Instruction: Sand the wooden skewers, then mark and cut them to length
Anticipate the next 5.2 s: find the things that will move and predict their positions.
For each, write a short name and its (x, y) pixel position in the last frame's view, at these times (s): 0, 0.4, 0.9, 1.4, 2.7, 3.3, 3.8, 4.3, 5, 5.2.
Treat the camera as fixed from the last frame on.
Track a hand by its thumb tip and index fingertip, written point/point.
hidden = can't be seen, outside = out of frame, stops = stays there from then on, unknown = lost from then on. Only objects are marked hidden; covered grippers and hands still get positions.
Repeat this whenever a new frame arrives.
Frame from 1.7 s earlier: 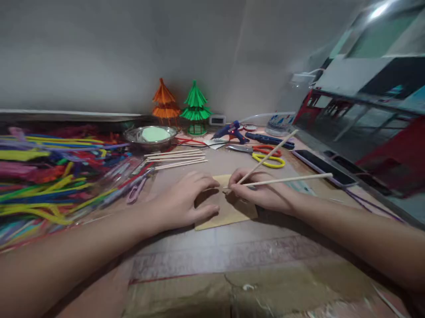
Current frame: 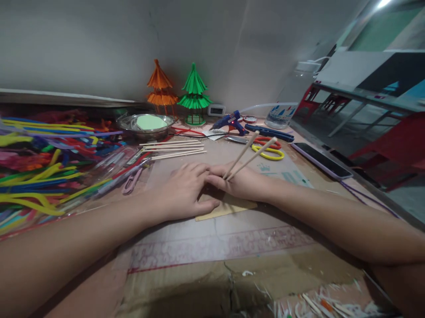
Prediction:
wooden skewer: (248, 162) (239, 153) (246, 157) (237, 159) (240, 158) (257, 144) (246, 155) (242, 157) (239, 159) (239, 160)
wooden skewer: (240, 157) (231, 150) (239, 154) (229, 157) (231, 157) (246, 150) (241, 156) (238, 157) (235, 160) (235, 159)
left hand: (217, 202)/(214, 184) (218, 201)/(215, 182) (217, 202)/(215, 184) (217, 201)/(215, 183) (217, 201)/(215, 183) (219, 201)/(218, 182) (216, 186)/(212, 186) (212, 175)/(215, 178) (219, 180)/(221, 186) (221, 178)/(220, 188)
right hand: (207, 176)/(205, 184) (207, 177)/(208, 184) (206, 176)/(202, 183) (206, 177)/(203, 182) (204, 178)/(200, 184) (210, 170)/(223, 177) (235, 131)/(235, 156) (237, 127)/(232, 157) (237, 126)/(229, 158) (236, 128)/(228, 161)

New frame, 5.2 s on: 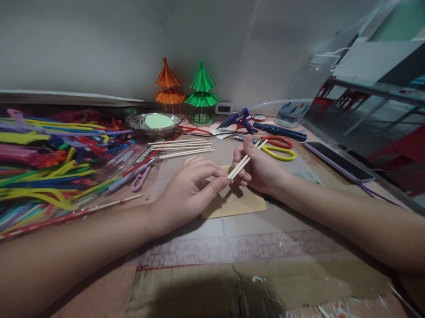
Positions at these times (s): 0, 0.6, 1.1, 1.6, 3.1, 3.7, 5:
wooden skewer: (249, 160) (251, 159) (251, 159) (270, 143) (253, 150) hidden (246, 146)
wooden skewer: (244, 159) (245, 160) (246, 158) (263, 144) (233, 114) (247, 140) (231, 157)
left hand: (230, 178)/(229, 189) (230, 183)/(234, 189) (230, 182)/(230, 191) (229, 185)/(235, 186) (221, 169)/(213, 186) (231, 191)/(229, 198) (221, 198)/(221, 179)
right hand: (246, 126)/(237, 161) (250, 125)/(245, 161) (247, 127)/(244, 162) (256, 112)/(249, 146) (244, 154)/(253, 154) (237, 146)/(235, 167) (223, 175)/(221, 178)

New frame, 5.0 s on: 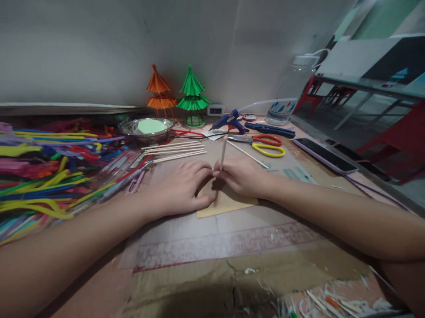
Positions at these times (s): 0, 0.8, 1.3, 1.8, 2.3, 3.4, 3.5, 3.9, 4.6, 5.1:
wooden skewer: (222, 157) (240, 133) (225, 138) (229, 139) (233, 144) (229, 139) (230, 142) (248, 126) (254, 129) (252, 122)
right hand: (215, 175)/(214, 178) (224, 155)/(228, 156) (219, 160)/(223, 164) (219, 160)/(222, 165) (218, 162)/(220, 169) (218, 162)/(220, 169) (218, 162)/(219, 170) (224, 148)/(228, 157) (224, 147)/(228, 158) (233, 141)/(235, 154)

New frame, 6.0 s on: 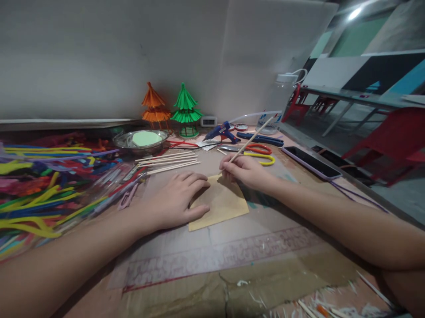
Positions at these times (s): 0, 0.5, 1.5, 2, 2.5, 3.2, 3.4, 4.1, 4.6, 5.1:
wooden skewer: (247, 145) (218, 153) (212, 168) (211, 169) (223, 142) (238, 152) (232, 158) stops
wooden skewer: hidden hidden (175, 167) (175, 167) (175, 167) (175, 167) (179, 165) (185, 163) (221, 170) (268, 152)
left hand: (209, 207)/(209, 187) (210, 206)/(212, 185) (206, 189)/(208, 192) (210, 196)/(209, 195) (203, 185)/(200, 195) (174, 169)/(172, 173) (174, 169)/(172, 171) (178, 167)/(176, 169) (206, 191)/(203, 204) (207, 201)/(208, 197)
right hand: (219, 163)/(223, 169) (214, 173)/(212, 176) (211, 176)/(214, 179) (212, 175)/(213, 177) (221, 152)/(225, 165) (241, 160)/(252, 166) (240, 161)/(250, 166) (228, 156)/(229, 157) (223, 189)/(204, 178) (225, 158)/(222, 164)

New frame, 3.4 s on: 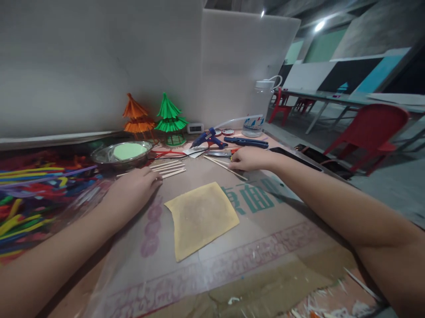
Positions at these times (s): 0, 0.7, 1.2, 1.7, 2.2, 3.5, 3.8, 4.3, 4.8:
wooden skewer: (165, 176) (170, 174) (201, 181) (247, 159) (216, 157) (212, 160) (211, 160) (208, 156) (213, 164)
left hand: (159, 181)/(158, 183) (163, 179)/(162, 181) (189, 204)/(188, 217) (193, 212)/(195, 208) (197, 218)/(201, 198) stops
right hand: (227, 167)/(238, 170) (214, 163)/(216, 163) (206, 200)/(186, 190) (207, 167)/(205, 173) (203, 179)/(205, 184) (202, 183)/(205, 190) (202, 181)/(206, 189) (203, 181)/(207, 188) (202, 184)/(205, 192)

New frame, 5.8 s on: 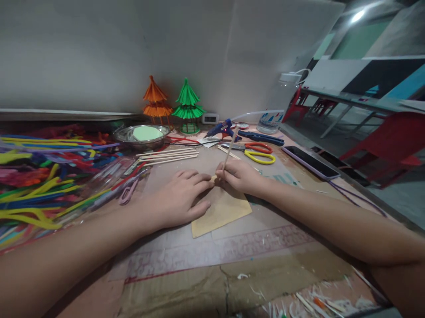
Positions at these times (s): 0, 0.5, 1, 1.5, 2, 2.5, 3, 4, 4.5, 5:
wooden skewer: (228, 153) (222, 148) (243, 143) (243, 149) (243, 136) (245, 157) (233, 150) stops
wooden skewer: hidden hidden (174, 159) (174, 159) (174, 159) (175, 158) (193, 147) (242, 151) (244, 144) (231, 156)
left hand: (211, 203)/(215, 187) (211, 203)/(214, 187) (210, 202)/(214, 187) (212, 202)/(215, 188) (206, 190)/(208, 181) (170, 161)/(169, 165) (182, 161)/(180, 165) (203, 190)/(206, 190) (210, 201)/(206, 189) (210, 201)/(217, 189)
right hand: (218, 173)/(219, 180) (217, 172)/(220, 180) (230, 147)/(232, 158) (235, 156)/(233, 162) (236, 151)/(249, 159) (244, 155)/(251, 160) (235, 153)/(234, 155) (231, 148)/(230, 161) (224, 158)/(227, 168) (218, 174)/(219, 180)

